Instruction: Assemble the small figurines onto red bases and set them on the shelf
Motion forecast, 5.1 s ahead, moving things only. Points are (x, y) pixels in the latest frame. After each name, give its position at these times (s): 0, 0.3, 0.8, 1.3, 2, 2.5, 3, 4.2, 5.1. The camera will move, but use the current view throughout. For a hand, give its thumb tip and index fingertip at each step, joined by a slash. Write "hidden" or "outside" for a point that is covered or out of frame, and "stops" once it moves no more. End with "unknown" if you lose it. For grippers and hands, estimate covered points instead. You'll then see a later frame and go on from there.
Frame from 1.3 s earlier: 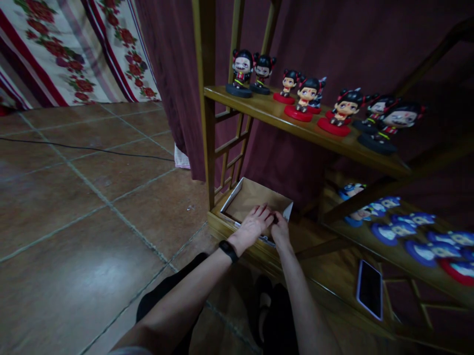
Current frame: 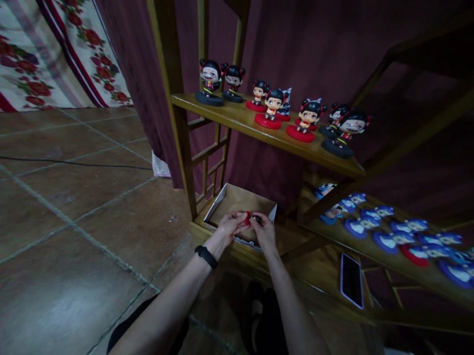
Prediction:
small black-haired figurine on red base: (252, 219) (252, 219) (250, 220) (244, 218) (249, 221) (249, 221) (247, 229) hidden outside
left hand: (249, 214)/(248, 217) (249, 215)/(248, 219) (250, 217)/(251, 220) (244, 218)/(243, 218) (249, 221)/(247, 218) (250, 220)/(246, 216) (249, 231)/(244, 225) unknown
right hand: (252, 220)/(252, 214) (253, 220)/(252, 215) (252, 221)/(251, 215) (249, 223)/(254, 210) (250, 222)/(252, 222) (250, 221)/(252, 222) (250, 230)/(253, 226) unknown

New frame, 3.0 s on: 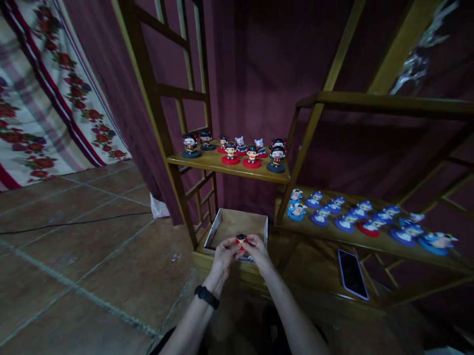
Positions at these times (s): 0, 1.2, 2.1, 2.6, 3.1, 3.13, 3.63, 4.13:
small black-haired figurine on red base: (241, 244) outside (240, 323) (238, 309) (249, 310) (251, 310) (255, 317) (236, 311)
left hand: (242, 245)/(239, 241) outside (241, 342)/(235, 303) (243, 333)/(243, 303) (248, 354)/(250, 329) outside/(251, 331) outside/(255, 339) (244, 331)/(238, 296)
right hand: (243, 243)/(245, 240) outside (249, 346)/(251, 305) (249, 323)/(248, 309) (252, 332)/(255, 318) (253, 333)/(256, 318) (257, 336)/(262, 320) (246, 334)/(245, 319)

